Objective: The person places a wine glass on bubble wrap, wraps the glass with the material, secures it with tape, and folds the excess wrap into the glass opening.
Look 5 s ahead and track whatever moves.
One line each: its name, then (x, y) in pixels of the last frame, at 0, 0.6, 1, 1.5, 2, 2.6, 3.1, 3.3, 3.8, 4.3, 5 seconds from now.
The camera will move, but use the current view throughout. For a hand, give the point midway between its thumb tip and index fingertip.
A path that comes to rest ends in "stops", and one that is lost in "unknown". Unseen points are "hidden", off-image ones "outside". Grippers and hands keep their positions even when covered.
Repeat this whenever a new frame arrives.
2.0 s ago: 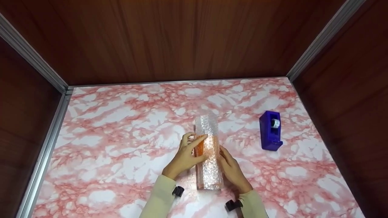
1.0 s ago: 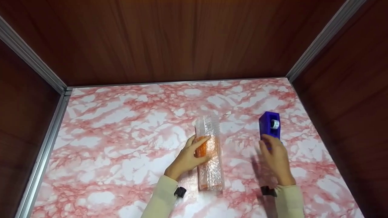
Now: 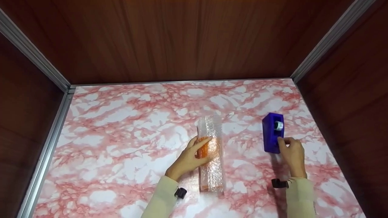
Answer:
piece of clear tape: hidden hidden (283, 140) (283, 148) (280, 148) (276, 152) (262, 153) (256, 155) (237, 146) (212, 146) hidden
right hand: (284, 137) (288, 135) (288, 137) (288, 145) (281, 147) (277, 150) (265, 149) (259, 147) (241, 143) (215, 148) (211, 149)

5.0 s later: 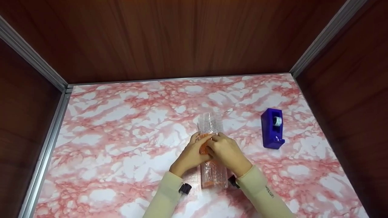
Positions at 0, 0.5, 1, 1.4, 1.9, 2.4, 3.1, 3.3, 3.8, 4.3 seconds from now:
orange glass in bubble wrap: (213, 151) (213, 151) (212, 151) (212, 151) (211, 150) (215, 148) (216, 140) (216, 138) (218, 134) (218, 138)
left hand: (217, 142) (217, 143) (216, 142) (214, 145) (209, 144) (212, 143) (212, 142) (212, 143) (209, 147) (207, 149)
right hand: (209, 146) (211, 142) (218, 140) (218, 138) (218, 136) (219, 136) (221, 132) (221, 133) (220, 137) (217, 144)

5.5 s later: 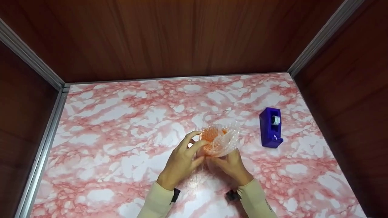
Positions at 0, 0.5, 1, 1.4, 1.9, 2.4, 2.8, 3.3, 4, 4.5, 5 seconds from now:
left hand: (210, 148) (210, 147) (209, 148) (209, 147) (209, 145) (209, 143) (213, 149) (211, 156) (209, 155) (209, 156) (212, 154)
right hand: (214, 146) (228, 143) (229, 147) (221, 149) (219, 150) (215, 149) (213, 150) (214, 152) (212, 150) (212, 152) (213, 149)

